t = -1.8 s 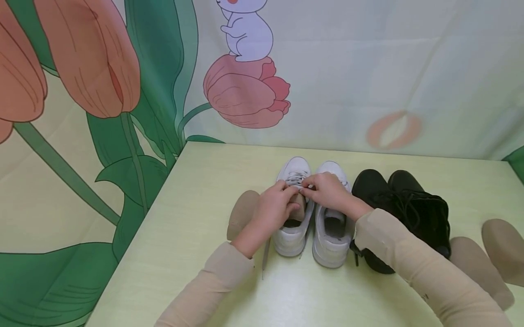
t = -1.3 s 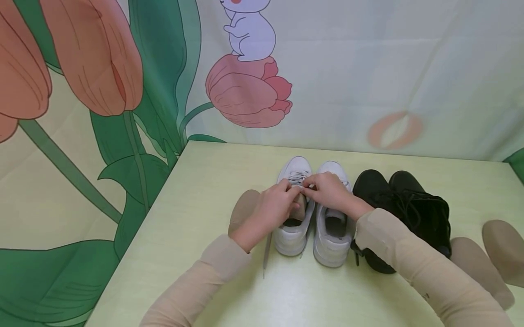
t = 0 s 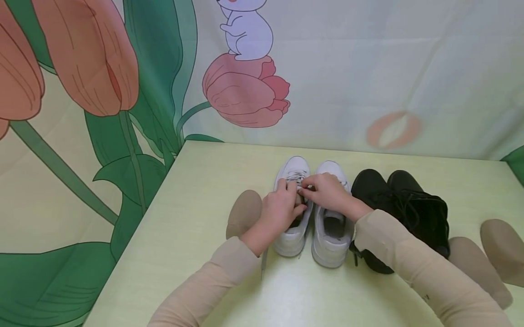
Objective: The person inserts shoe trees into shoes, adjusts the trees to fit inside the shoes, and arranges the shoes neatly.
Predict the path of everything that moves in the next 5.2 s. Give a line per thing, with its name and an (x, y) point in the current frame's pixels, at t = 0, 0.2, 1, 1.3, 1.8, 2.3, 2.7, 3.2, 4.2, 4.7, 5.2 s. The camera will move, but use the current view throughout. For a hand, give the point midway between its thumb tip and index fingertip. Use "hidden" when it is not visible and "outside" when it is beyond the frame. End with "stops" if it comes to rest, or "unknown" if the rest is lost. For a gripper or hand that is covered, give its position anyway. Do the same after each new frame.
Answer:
left hand: (290, 195) (290, 195) (285, 198) (286, 196) (285, 196) (286, 195) (285, 195) (284, 194) (270, 194) (263, 200) (258, 207)
right hand: (290, 189) (290, 189) (290, 189) (290, 189) (289, 190) (289, 190) (289, 191) (289, 191) (289, 195) (291, 193) (301, 194)

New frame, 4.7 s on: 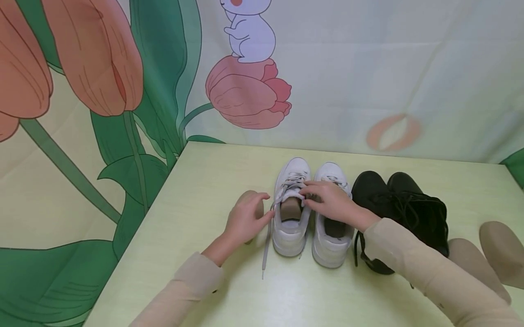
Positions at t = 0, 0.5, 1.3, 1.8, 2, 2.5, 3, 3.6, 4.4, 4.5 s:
left hand: (264, 200) (259, 207) (244, 214) stops
right hand: (291, 194) (302, 194) (314, 201) (319, 208) (319, 208) (319, 207) (320, 207) (321, 204) (321, 195) (322, 195)

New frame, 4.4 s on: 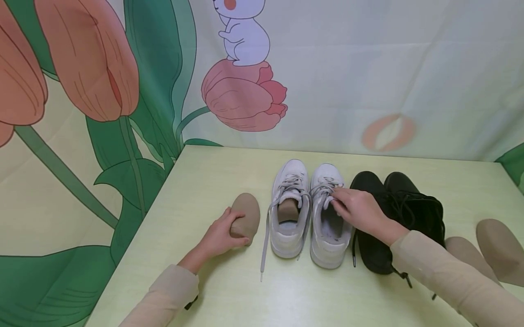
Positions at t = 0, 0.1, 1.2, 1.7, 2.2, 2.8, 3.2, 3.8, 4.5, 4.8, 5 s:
tan shoe tree: (245, 217) (245, 217) (244, 218) (240, 212) (241, 206) (251, 202) (257, 204) (275, 209) (297, 223) (307, 230) (313, 232)
left hand: (243, 219) (243, 220) (242, 220) (238, 214) (239, 210) (248, 209) (252, 209) (268, 215) (287, 226) (295, 232) (299, 233)

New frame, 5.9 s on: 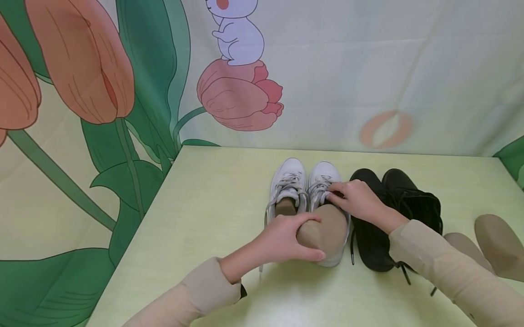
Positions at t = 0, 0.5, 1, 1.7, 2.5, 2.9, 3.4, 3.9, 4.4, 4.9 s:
tan shoe tree: (324, 233) (333, 231) (335, 231) (337, 229) (334, 227) (334, 226) (336, 223) (340, 228) (341, 228) (338, 225)
left hand: (311, 228) (323, 230) (327, 234) (330, 229) (328, 227) (327, 227) (331, 221) (331, 218) (331, 217) (327, 214)
right hand: (314, 191) (314, 193) (314, 192) (321, 196) stops

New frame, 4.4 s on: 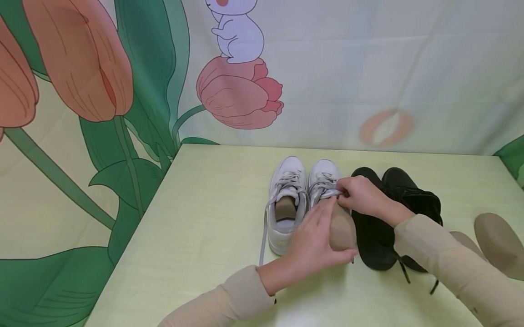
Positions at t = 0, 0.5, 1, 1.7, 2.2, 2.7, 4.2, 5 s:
tan shoe tree: (341, 227) (337, 224) (336, 223) (339, 221) (338, 222) (339, 219) (335, 219) (334, 217)
left hand: (330, 216) (327, 213) (324, 217) (328, 216) (325, 213) (328, 211) (325, 213) (326, 206)

